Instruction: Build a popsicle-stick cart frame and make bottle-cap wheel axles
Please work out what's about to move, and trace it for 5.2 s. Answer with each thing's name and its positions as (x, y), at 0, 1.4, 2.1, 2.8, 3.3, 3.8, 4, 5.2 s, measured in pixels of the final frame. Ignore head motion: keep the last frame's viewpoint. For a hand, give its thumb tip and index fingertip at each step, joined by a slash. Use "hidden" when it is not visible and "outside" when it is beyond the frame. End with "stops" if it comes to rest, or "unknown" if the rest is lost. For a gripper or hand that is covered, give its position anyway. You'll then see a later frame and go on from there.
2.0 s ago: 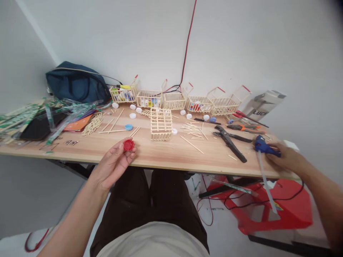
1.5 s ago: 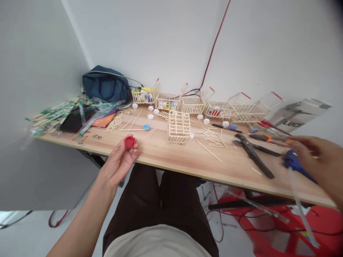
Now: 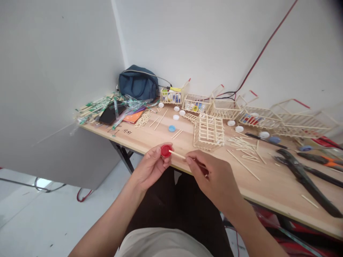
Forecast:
red bottle cap: (166, 151) (190, 164) (196, 169) (199, 175) (207, 182) (203, 198) (202, 201) outside
thin wooden stick: (181, 156) (200, 172) (203, 178) (206, 185) (201, 174) (196, 191) (194, 195) outside
left hand: (163, 148)/(171, 145) (195, 173)/(199, 160) (203, 179)/(206, 165) (206, 184)/(207, 171) (214, 197)/(209, 173) (210, 210)/(205, 197) (207, 214)/(206, 199) outside
right hand: (189, 159)/(186, 163) (203, 171)/(198, 185) (206, 177)/(203, 190) (209, 183)/(206, 200) (210, 180)/(207, 197) (206, 197)/(209, 215) (206, 203)/(207, 218) outside

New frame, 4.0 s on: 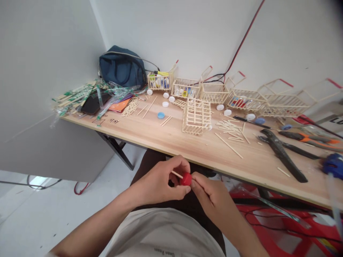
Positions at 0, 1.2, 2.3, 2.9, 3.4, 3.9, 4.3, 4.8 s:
red bottle cap: (186, 180) outside (217, 135) (216, 99) (200, 86) (201, 92) (202, 94) (201, 91)
thin wooden stick: (178, 175) outside (209, 139) (210, 102) (195, 92) hidden hidden hidden
left hand: (190, 190)/(189, 177) outside (229, 143)/(217, 137) (225, 103)/(214, 103) (210, 89)/(203, 89) (208, 94)/(203, 94) (207, 97)/(203, 96) (207, 95)/(205, 89)
right hand: (189, 181)/(191, 194) outside (217, 139)/(224, 155) (218, 101)/(219, 117) (202, 95)/(204, 101) (204, 96)/(204, 104) (204, 94)/(207, 104) (205, 94)/(207, 104)

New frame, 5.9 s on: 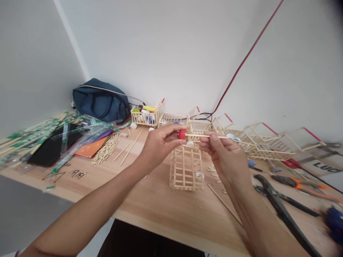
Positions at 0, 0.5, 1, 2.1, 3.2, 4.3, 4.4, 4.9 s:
red bottle cap: (182, 134) (237, 151) (224, 191) (211, 189) (208, 184) (213, 183) (212, 183) (211, 178)
blue bottle cap: hidden (145, 159) (159, 143) (193, 140) (197, 144) (196, 147) (196, 146) (199, 144)
thin wooden stick: (203, 136) (250, 144) (226, 159) (202, 164) (206, 176) hidden hidden (202, 158)
left hand: (187, 142)/(190, 125) (147, 159)/(147, 149) (162, 150)/(165, 141) (195, 148)/(198, 134) (199, 150)/(198, 131) (200, 153)/(208, 139) (200, 153)/(208, 138) (205, 157)/(200, 126)
right hand: (212, 134)/(206, 134) (269, 135)/(252, 141) (227, 145)/(215, 154) (197, 149)/(193, 162) (198, 152)/(197, 164) (200, 157)/(193, 157) (199, 157)/(194, 159) (198, 154)/(197, 158)

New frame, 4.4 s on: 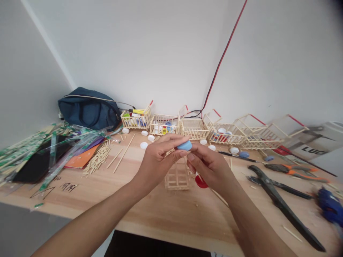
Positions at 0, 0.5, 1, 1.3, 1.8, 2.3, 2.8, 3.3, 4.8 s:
red bottle cap: (202, 181) (201, 176) (200, 173) (204, 175) (163, 148) (146, 158) (150, 156) (150, 157) (148, 143)
blue bottle cap: (184, 146) (186, 143) (184, 145) (182, 143) (133, 130) (119, 149) (123, 161) hidden hidden
thin wooden stick: hidden (192, 156) (191, 157) (191, 157) (148, 142) (131, 158) (135, 163) (136, 163) (137, 146)
left hand: (187, 152)/(193, 137) (192, 156)/(185, 125) (188, 151)/(187, 138) (185, 147)/(185, 136) (133, 130)/(134, 124) (122, 151)/(120, 148) (125, 166)/(127, 154) (128, 162)/(133, 151) (132, 146)/(137, 142)
right hand: (188, 156)/(184, 159) (187, 153)/(187, 157) (186, 155)/(189, 162) (191, 152)/(186, 157) (230, 130)/(207, 137) (224, 132)/(206, 139) (223, 133)/(206, 140) (229, 131)/(210, 138) unknown

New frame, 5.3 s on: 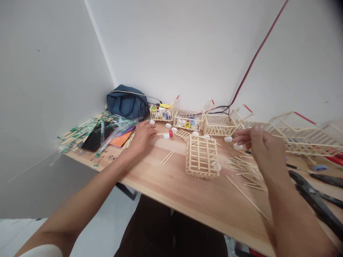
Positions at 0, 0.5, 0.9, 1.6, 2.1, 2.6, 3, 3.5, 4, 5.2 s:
red bottle cap: (171, 133) (171, 142) stops
thin wooden stick: (161, 134) (163, 142) stops
thin wooden stick: (247, 198) (247, 198) (247, 198) (245, 180) (248, 170) (260, 166) (258, 169) (259, 174) (225, 164) (242, 181)
white bottle cap with green logo: (166, 136) (166, 136) (166, 136) (166, 136) (167, 133) (176, 131) (182, 148) (204, 199) (212, 205) (203, 197)
white bottle cap: (217, 166) (217, 166) (217, 166) (217, 166) (217, 166) (217, 166) (217, 166) (217, 166) (219, 167) (227, 194)
left hand: (156, 133)/(158, 135) (159, 140)/(160, 142) (159, 141)/(163, 142) (165, 135)/(168, 135) (165, 131)/(170, 131) (172, 129)/(180, 126) (189, 150)/(192, 144) (209, 199)/(203, 195) (222, 206)/(215, 206) (228, 198)/(225, 193)

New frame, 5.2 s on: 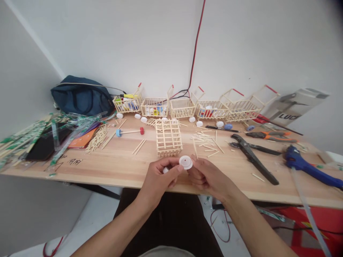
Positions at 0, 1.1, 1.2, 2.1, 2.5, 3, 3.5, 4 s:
thin wooden stick: (195, 148) (176, 167) (175, 168) (173, 175) (164, 174) (162, 170) (159, 170) (160, 168)
white bottle cap with green logo: (166, 171) (149, 175) (148, 174) (147, 172) (155, 177) (153, 176) (152, 175) (152, 173)
white bottle cap: (185, 162) (159, 164) (158, 164) (162, 171) (170, 177) (166, 173) (165, 172) (164, 169)
left hand: (185, 165)/(185, 163) (160, 169)/(165, 160) (158, 169)/(165, 159) (167, 181)/(167, 168) (173, 188)/(174, 174) (171, 177)/(171, 170) (169, 178)/(166, 172) (167, 172)/(165, 170)
right hand: (191, 155)/(200, 173) (186, 173)/(186, 177) (185, 174)/(183, 178) (177, 176)/(176, 187) (175, 175)/(176, 189) (174, 174)/(168, 178) (168, 175)/(164, 184) (171, 176)/(167, 181)

